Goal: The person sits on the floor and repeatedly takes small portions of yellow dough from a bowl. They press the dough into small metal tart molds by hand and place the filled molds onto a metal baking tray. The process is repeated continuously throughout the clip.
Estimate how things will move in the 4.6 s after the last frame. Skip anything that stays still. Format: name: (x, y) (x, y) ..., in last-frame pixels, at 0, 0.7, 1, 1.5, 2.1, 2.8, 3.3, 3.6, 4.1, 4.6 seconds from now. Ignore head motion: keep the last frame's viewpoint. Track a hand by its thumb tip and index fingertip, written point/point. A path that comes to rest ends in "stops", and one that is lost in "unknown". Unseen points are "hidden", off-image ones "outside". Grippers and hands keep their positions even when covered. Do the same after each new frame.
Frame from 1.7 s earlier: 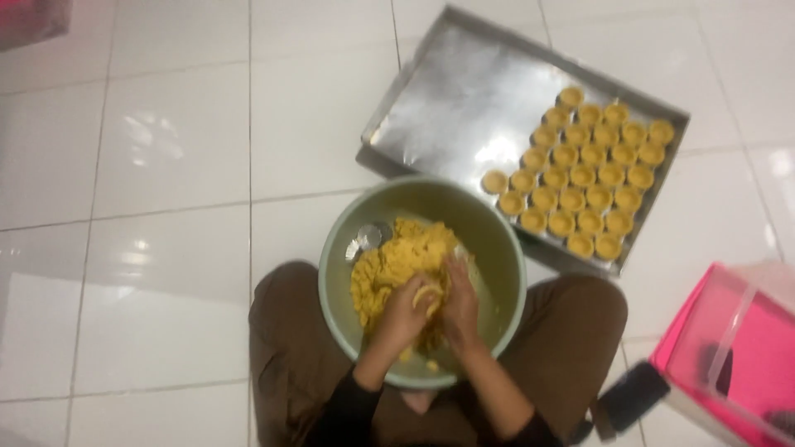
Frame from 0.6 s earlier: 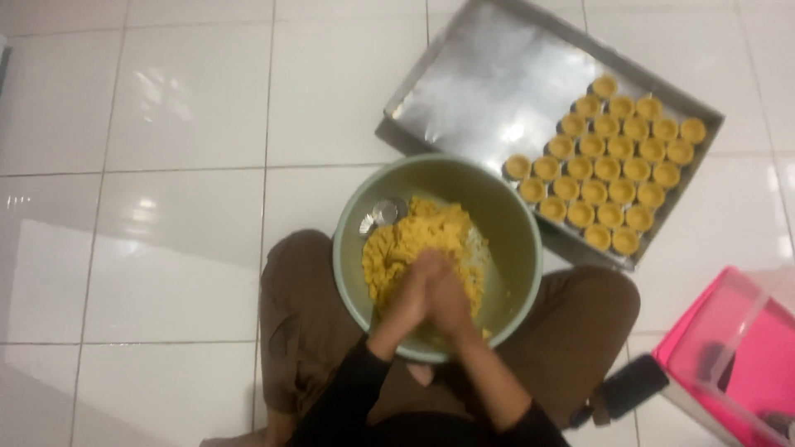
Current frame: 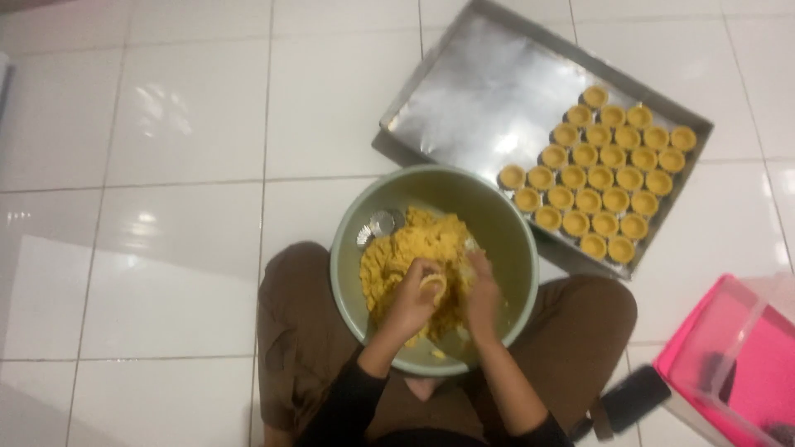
small fluted metal tart mold: (432, 288) (440, 296) (453, 284) (441, 287) (447, 278) (460, 279) stops
left hand: (434, 279)/(437, 273) (434, 254)/(458, 261) (439, 253)/(448, 262) (425, 256)/(453, 256) (419, 243)/(449, 261) (454, 275)/(467, 261) (452, 274)/(461, 264) (451, 276)/(456, 268) stops
right hand: (474, 268)/(467, 247) (439, 291)/(432, 285) (504, 260)/(464, 246) (443, 272)/(424, 265) (457, 281)/(459, 263) (465, 280)/(466, 268) (462, 280)/(464, 263) (462, 281)/(461, 263) (460, 281)/(462, 257) (461, 282)/(462, 253)

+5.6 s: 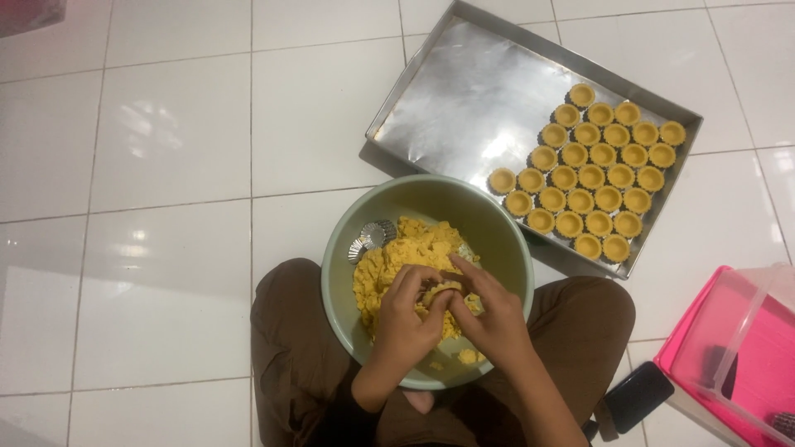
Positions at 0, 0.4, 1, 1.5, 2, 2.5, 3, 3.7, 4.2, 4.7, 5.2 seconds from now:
small fluted metal tart mold: (443, 296) (444, 297) (437, 292) (435, 292) (437, 289) (437, 291) (421, 294) (435, 313) (447, 301) (447, 310) (488, 212)
left hand: (444, 289)/(442, 283) (446, 291)/(447, 284) (435, 288)/(438, 278) (438, 289)/(428, 282) (436, 288)/(433, 278) (435, 293)/(430, 281) (396, 263)/(410, 272) (420, 285)/(446, 281) (432, 280)/(450, 273) (425, 271)/(451, 270) (432, 214)/(480, 231)
right hand: (450, 298)/(454, 257) (450, 300)/(457, 254) (444, 298)/(453, 252) (442, 299)/(454, 246) (440, 300)/(457, 245) (444, 296)/(461, 238) (483, 276)/(468, 240) (430, 285)/(410, 272) (468, 260)/(434, 276) (490, 280)/(472, 253) (444, 282)/(443, 238)

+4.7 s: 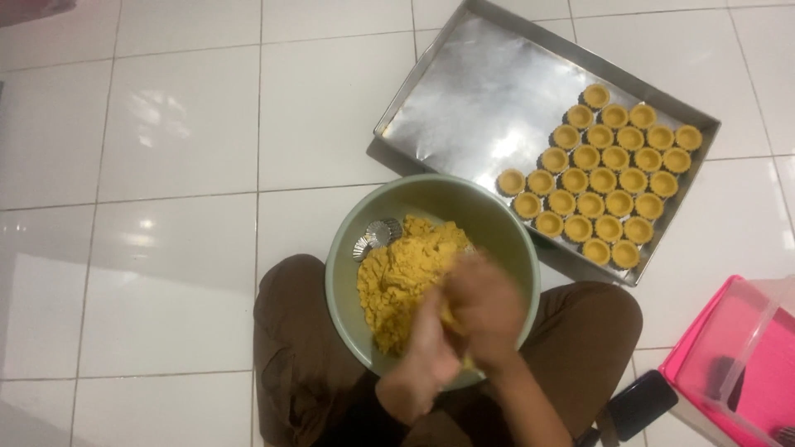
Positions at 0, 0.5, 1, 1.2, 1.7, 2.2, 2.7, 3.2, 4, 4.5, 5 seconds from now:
small fluted metal tart mold: (452, 317) (496, 216) (520, 162) (527, 159) stops
small fluted metal tart mold: (379, 233) (379, 233) (379, 233) (382, 233) (390, 232) (390, 231) (384, 243) (398, 285) stops
left hand: (431, 276)/(458, 275) (440, 218)/(489, 236) (396, 202)/(390, 198) (398, 223)/(403, 216) (375, 239)/(390, 233) (375, 233)/(381, 227) (376, 240)/(372, 242) (387, 282)/(382, 289) stops
right hand: (497, 290)/(480, 261) (450, 287)/(450, 243) (507, 161)/(515, 154) (514, 191)/(521, 173) (454, 372)/(445, 373) (437, 344)/(463, 316) (439, 355)/(443, 355) (436, 359)/(431, 352) (445, 377)/(449, 367) (479, 363)/(473, 367) (488, 346)/(475, 347)

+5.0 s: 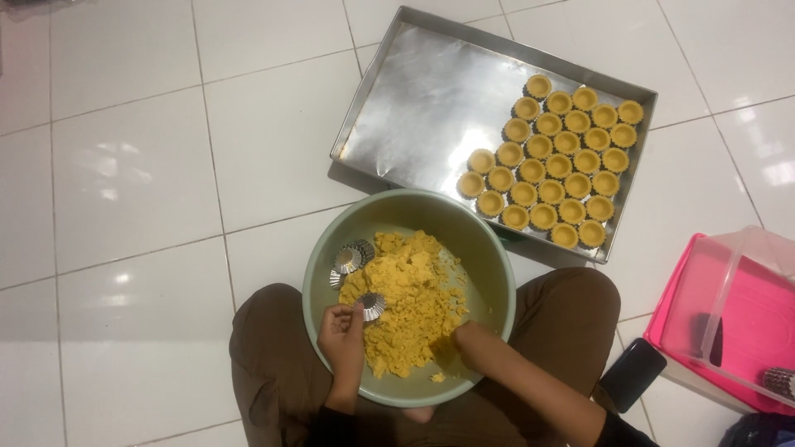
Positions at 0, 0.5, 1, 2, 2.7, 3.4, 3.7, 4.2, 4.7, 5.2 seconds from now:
small fluted metal tart mold: (370, 305) (370, 308) (371, 307) (422, 313) (412, 311) (401, 308) (412, 309) (410, 308) (416, 303) (417, 303)
left hand: (359, 306)/(356, 314) (359, 307)/(355, 315) (359, 306)/(354, 314) (400, 292)/(417, 298) (407, 287)/(423, 298) (380, 277)/(403, 291) (415, 307)/(406, 298) (405, 309)/(404, 296) (417, 305)/(405, 294) (417, 307)/(406, 301)
right hand: (474, 351)/(462, 354) (456, 349)/(448, 343) (467, 339)/(474, 342) (428, 293)/(435, 305) (405, 279)/(405, 241) (434, 295)/(425, 295) (419, 316)/(420, 295) (418, 315)/(417, 291) (430, 311)/(435, 271) (425, 312)/(437, 265)

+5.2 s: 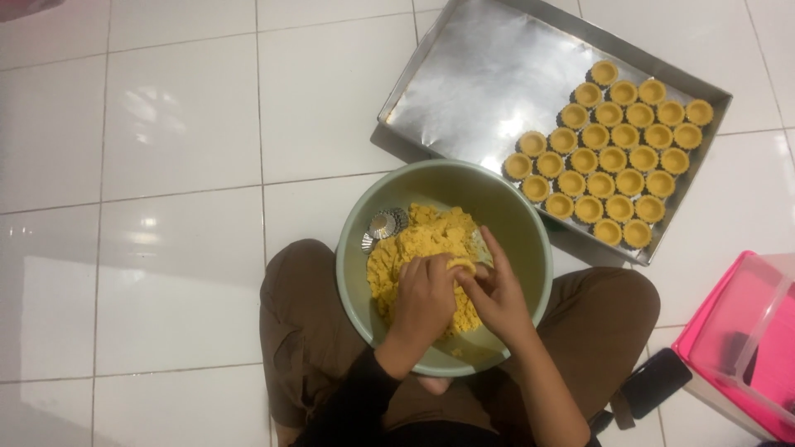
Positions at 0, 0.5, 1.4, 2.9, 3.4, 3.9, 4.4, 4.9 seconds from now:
left hand: (462, 271)/(450, 265) (454, 277)/(444, 279) (454, 280)/(449, 283) (451, 280)/(455, 271) (450, 281)/(459, 270) (452, 283)/(459, 272) (456, 284)/(455, 276) (449, 285)/(450, 277)

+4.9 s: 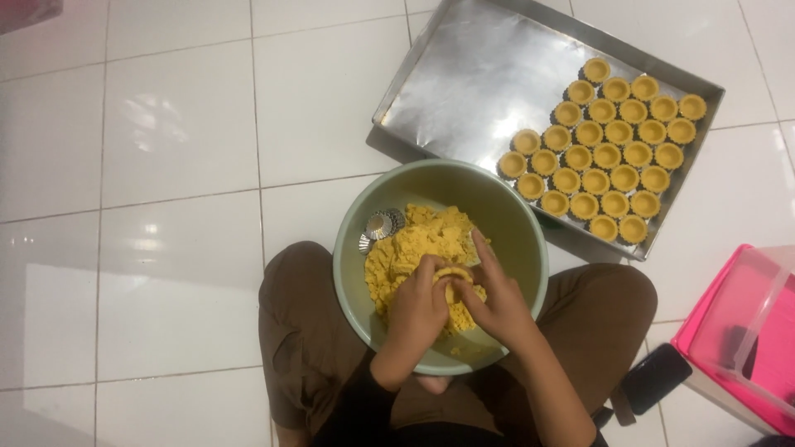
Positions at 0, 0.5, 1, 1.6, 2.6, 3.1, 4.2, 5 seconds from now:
small fluted metal tart mold: (453, 279) (454, 280) (456, 278) (455, 275) (437, 281) (441, 286) hidden (441, 296)
left hand: (443, 282)/(444, 273) (443, 276)/(442, 267) (447, 277)/(448, 267) (445, 273)/(447, 264) (436, 276)/(445, 270) (444, 279)/(440, 269) (438, 301)/(440, 274) (438, 293)/(442, 279)
right hand: (466, 285)/(476, 231) (461, 283)/(473, 229) (462, 285)/(472, 230) (461, 283)/(475, 233) (435, 294)/(438, 260) (445, 280)/(447, 248) (424, 305)/(429, 266) (445, 297)/(446, 262)

